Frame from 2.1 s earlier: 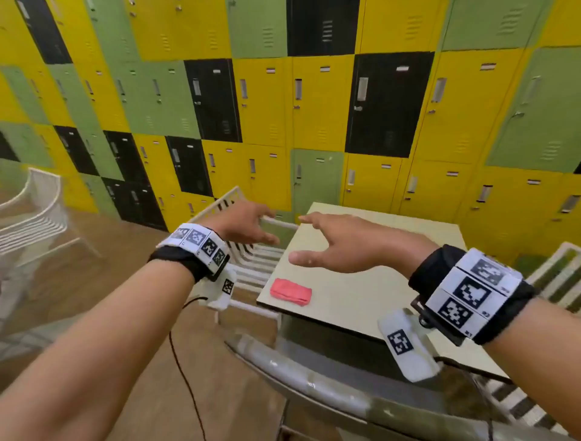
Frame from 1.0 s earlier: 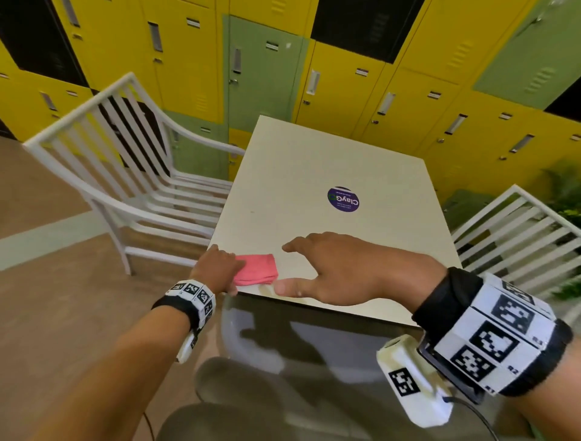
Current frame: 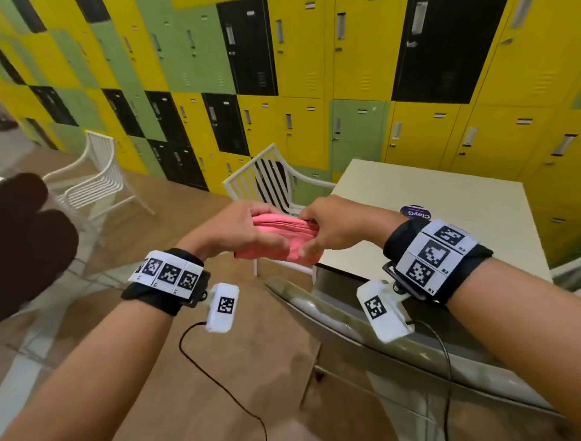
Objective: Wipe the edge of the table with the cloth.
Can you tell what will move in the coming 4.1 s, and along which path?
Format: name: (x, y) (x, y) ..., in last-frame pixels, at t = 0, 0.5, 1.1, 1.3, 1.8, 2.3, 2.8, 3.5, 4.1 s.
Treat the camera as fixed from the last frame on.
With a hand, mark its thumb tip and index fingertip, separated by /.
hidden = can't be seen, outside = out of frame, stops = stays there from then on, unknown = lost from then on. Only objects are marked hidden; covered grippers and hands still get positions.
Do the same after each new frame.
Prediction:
pink cloth: (282, 235) (267, 269) (276, 292) (283, 310) (252, 271) (299, 293) (347, 317) (395, 342) (319, 295)
left hand: (286, 247)/(287, 229) (272, 275)/(274, 269) (294, 292)/(301, 274) (308, 313)/(308, 283) (271, 263)/(279, 248) (316, 284)/(329, 284) (361, 316)/(366, 322) (403, 336)/(412, 338) (318, 283)/(326, 276)
right hand: (299, 256)/(308, 241) (287, 276)/(291, 279) (295, 295)/(303, 298) (306, 305)/(312, 306) (291, 264)/(294, 243) (317, 261)/(324, 253) (345, 281)/(351, 276) (402, 306)/(404, 292) (467, 344)/(460, 326)

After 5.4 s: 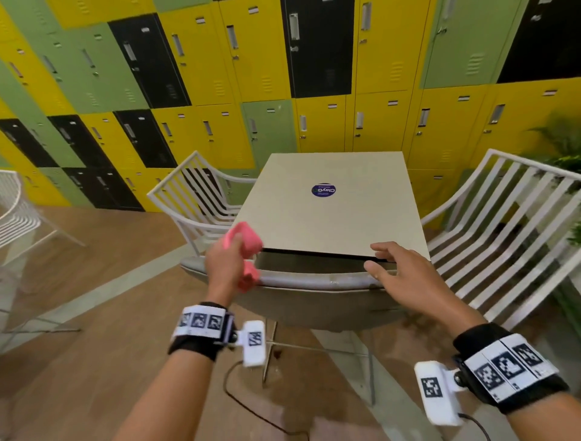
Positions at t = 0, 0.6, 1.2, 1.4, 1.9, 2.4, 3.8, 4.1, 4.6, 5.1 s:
pink cloth: (246, 250) (293, 260) (263, 260) (172, 243) (253, 262) (241, 252) (488, 297) (399, 248) (493, 266) (435, 267)
left hand: (241, 237)/(246, 237) (287, 250)/(294, 242) (261, 255)/(268, 246) (166, 232)/(170, 222) (260, 253)/(267, 247) (247, 246)/(252, 244) (500, 291)/(500, 286) (403, 248)/(405, 238) (506, 271)/(502, 263) (434, 265)/(434, 265)
right hand: (367, 261)/(372, 243) (303, 248)/(313, 231) (261, 246)/(276, 232) (258, 246)/(272, 234) (265, 250)/(278, 236) (339, 253)/(345, 242) (509, 256)/(495, 253) (514, 256)/(499, 254) (527, 249)/(514, 245) (466, 262)/(458, 259)

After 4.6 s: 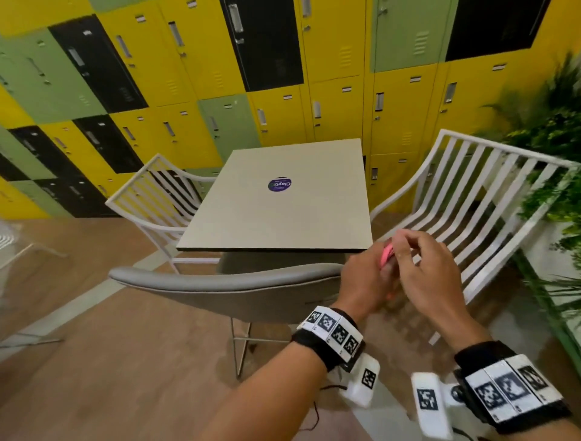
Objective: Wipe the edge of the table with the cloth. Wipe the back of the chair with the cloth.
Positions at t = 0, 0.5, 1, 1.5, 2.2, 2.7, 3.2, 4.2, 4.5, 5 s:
pink cloth: (387, 255) (337, 260) (178, 267) (81, 258) (98, 283) (110, 284) (105, 279) (94, 291) (94, 288) (99, 289)
left hand: (396, 258)/(396, 251) (334, 258)/(338, 257) (173, 267)/(177, 271) (75, 255)/(82, 256) (91, 292)/(102, 277) (100, 295)/(111, 280) (107, 282)/(110, 273) (99, 274)/(100, 286) (98, 273)/(101, 282) (104, 276)/(106, 285)
right hand: (398, 238)/(397, 233) (348, 255)/(350, 251) (220, 266)/(221, 268) (124, 272)/(135, 265) (94, 279)/(112, 266) (98, 280)/(116, 266) (106, 281)/(117, 265) (113, 284)/(132, 262) (119, 285)/(135, 261) (120, 285)/(136, 260)

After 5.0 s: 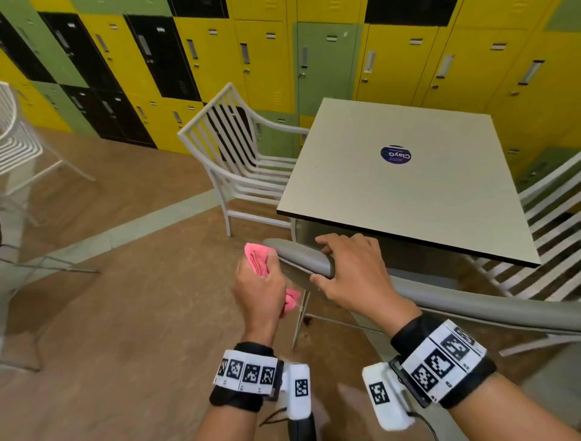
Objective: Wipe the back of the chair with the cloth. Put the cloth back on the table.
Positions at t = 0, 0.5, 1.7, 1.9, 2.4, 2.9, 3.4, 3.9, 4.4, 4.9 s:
pink cloth: (263, 268) (309, 290) (388, 315) (444, 323) (484, 329) (526, 337) (537, 340) outside outside outside
left hand: (270, 251)/(270, 263) (319, 280)/(314, 293) (405, 303)/(397, 314) (464, 318)/(452, 330) (500, 326)/(494, 343) (539, 335)/(531, 349) (551, 337)/(538, 355) outside outside outside
right hand: (308, 274)/(317, 239) (340, 288)/(349, 241) (476, 325)/(485, 273) (497, 327)/(503, 275) (530, 340)/(540, 291) (560, 340)/(569, 291) outside outside outside outside

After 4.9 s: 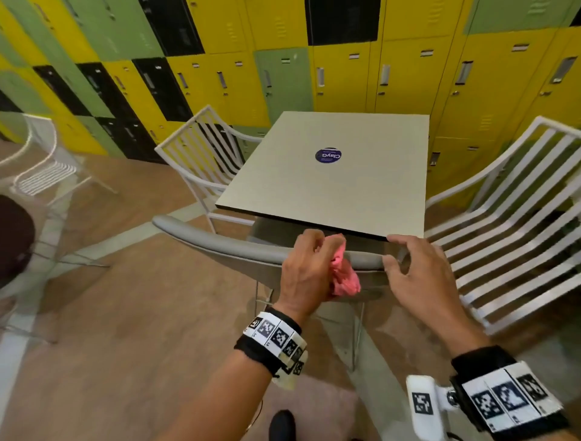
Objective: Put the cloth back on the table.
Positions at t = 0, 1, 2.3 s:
pink cloth: (342, 271) (134, 223) (234, 191)
left hand: (345, 272)/(340, 244) (154, 238)/(167, 175) (215, 192)/(226, 191)
right hand: (388, 256)/(391, 236) (123, 218)/(132, 208) (243, 193)/(241, 192)

